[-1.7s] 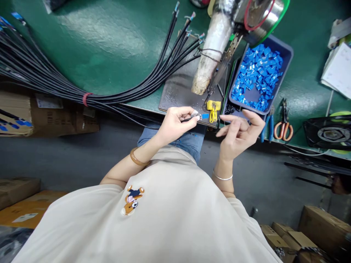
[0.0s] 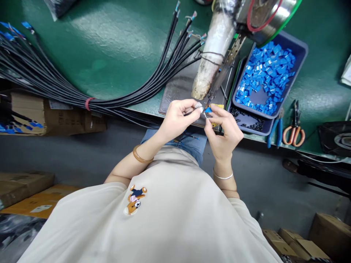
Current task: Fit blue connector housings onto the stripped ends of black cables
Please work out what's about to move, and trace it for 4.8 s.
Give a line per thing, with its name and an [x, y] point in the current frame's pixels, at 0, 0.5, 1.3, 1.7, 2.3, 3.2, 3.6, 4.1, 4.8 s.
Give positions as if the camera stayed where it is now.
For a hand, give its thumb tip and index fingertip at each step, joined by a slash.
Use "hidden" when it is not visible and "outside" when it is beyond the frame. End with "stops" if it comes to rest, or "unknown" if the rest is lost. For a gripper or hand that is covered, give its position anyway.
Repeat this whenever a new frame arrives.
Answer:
black cable: [189, 112] [188, 116] [188, 125] [189, 118] [189, 113] [189, 115] [190, 117] [189, 116] [190, 113]
blue connector housing: [208, 110] [207, 114] [206, 123] [206, 116] [207, 111] [207, 112] [208, 116] [205, 115] [207, 112]
left hand: [205, 111]/[199, 118] [202, 116]/[197, 121] [200, 125]/[197, 130] [200, 118]/[197, 123] [202, 114]/[196, 119] [202, 114]/[196, 120] [206, 119]/[199, 124] [209, 117]/[200, 123] [203, 113]/[200, 120]
right hand: [209, 121]/[207, 123] [210, 123]/[209, 125] [214, 123]/[214, 124] [207, 124]/[206, 125] [207, 121]/[206, 124] [208, 121]/[206, 123] [210, 123]/[208, 125] [208, 122]/[206, 124] [207, 119]/[206, 120]

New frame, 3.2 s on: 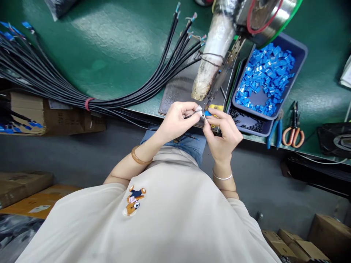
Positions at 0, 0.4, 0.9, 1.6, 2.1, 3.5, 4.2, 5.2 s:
black cable: [189, 115] [190, 117] [189, 116] [190, 114] [190, 113] [178, 147] hidden hidden
black cable: [174, 21] [174, 21] [174, 21] [174, 21] [174, 21] [175, 21] [190, 153] [188, 127]
blue connector housing: [207, 113] [208, 117] [205, 116] [207, 113] [207, 113] [195, 158] hidden hidden
thin metal pick: [205, 118] hidden hidden hidden hidden [262, 92] [262, 92] hidden
left hand: [202, 114]/[196, 121] [206, 119]/[199, 124] [209, 118]/[200, 124] [204, 114]/[200, 121] [203, 114]/[200, 122] [159, 77]/[154, 81] [198, 161]/[200, 158] [203, 129]/[200, 129]
right hand: [208, 122]/[206, 123] [210, 124]/[208, 126] [208, 123]/[206, 124] [207, 119]/[206, 121] [207, 120]/[205, 122] [308, 162]/[279, 150] [254, 126]/[257, 127] [205, 126]/[205, 126]

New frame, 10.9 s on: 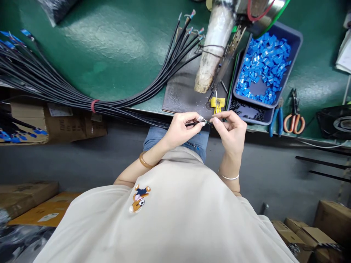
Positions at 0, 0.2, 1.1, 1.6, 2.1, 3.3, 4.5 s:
left hand: [205, 124]/[201, 127] [205, 126]/[202, 128] [211, 123]/[201, 122] [210, 122]/[203, 122] [209, 122]/[204, 123] [208, 117]/[200, 119] [212, 131]/[203, 131]
right hand: [212, 119]/[212, 120] [208, 122]/[211, 124] [209, 121]/[208, 123] [209, 121]/[208, 123] [208, 121]/[208, 122] [216, 120]/[216, 122] [207, 125]/[206, 127]

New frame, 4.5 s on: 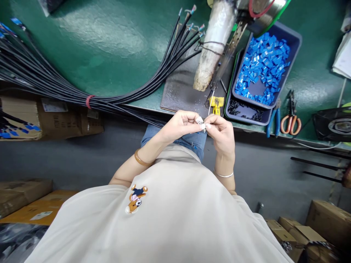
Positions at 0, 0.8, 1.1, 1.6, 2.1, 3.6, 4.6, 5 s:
black cable: [193, 123] [192, 119] [192, 119] [203, 148] [165, 114] [191, 113] [191, 115] [192, 112]
blue connector housing: hidden hidden hidden hidden hidden [211, 115] [208, 111] [209, 108]
thin metal pick: hidden hidden hidden [268, 83] hidden [204, 121] [205, 115] [207, 113]
left hand: [210, 130]/[201, 129] [210, 123]/[203, 124] [209, 122]/[202, 124] [203, 151]/[198, 159] [177, 111]/[174, 113] [207, 114]/[199, 116] [206, 117]/[201, 117] [208, 109]/[202, 115]
right hand: [205, 124]/[205, 126] [218, 126]/[214, 120] [219, 124]/[221, 121] [266, 100]/[267, 101] [258, 85]/[255, 86] [210, 124]/[208, 125] [208, 119]/[206, 118] [214, 115]/[215, 116]

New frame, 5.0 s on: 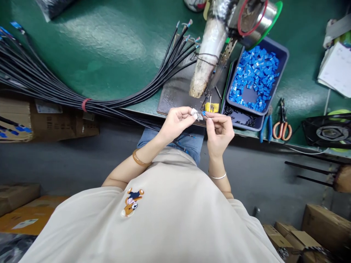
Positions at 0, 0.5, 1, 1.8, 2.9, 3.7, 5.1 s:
left hand: [202, 115]/[198, 120] [205, 111]/[199, 115] [206, 109]/[200, 112] [201, 112]/[197, 115] [201, 114]/[197, 113] [200, 116]/[197, 115] [199, 113]/[198, 114]

